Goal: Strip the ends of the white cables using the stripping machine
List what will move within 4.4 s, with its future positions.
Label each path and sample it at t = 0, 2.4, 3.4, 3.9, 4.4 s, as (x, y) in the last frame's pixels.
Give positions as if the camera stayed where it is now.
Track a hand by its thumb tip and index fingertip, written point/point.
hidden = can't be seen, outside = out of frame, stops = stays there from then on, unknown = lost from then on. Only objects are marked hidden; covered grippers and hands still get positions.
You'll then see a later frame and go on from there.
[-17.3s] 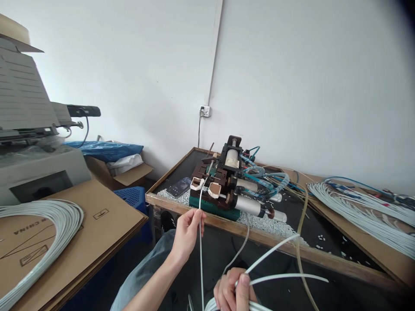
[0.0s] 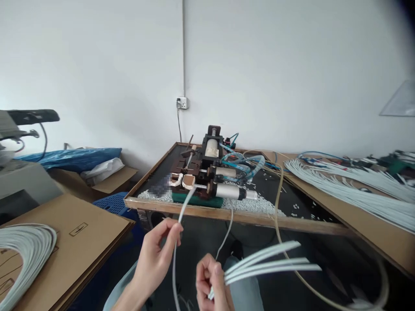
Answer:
bundle of white cables: hidden (203, 292) hidden hidden (233, 289)
left hand: (180, 224)/(183, 233) (199, 231)/(205, 231) (184, 195)/(187, 206) (184, 195)/(187, 207) (183, 199)/(186, 207)

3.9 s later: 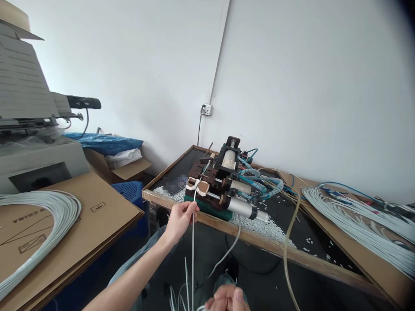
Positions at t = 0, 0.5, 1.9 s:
bundle of white cables: hidden (233, 307) outside
left hand: (199, 200)/(199, 212) (197, 203)/(197, 211) outside

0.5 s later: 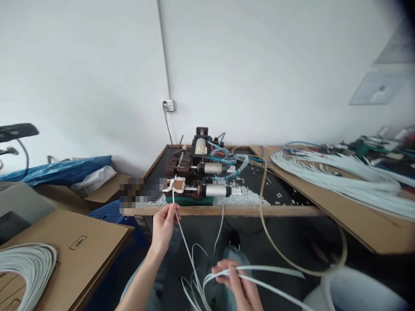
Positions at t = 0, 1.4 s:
bundle of white cables: (224, 273) outside
left hand: (176, 202)/(180, 209) outside
right hand: (233, 264)/(220, 265) (264, 268)/(260, 264)

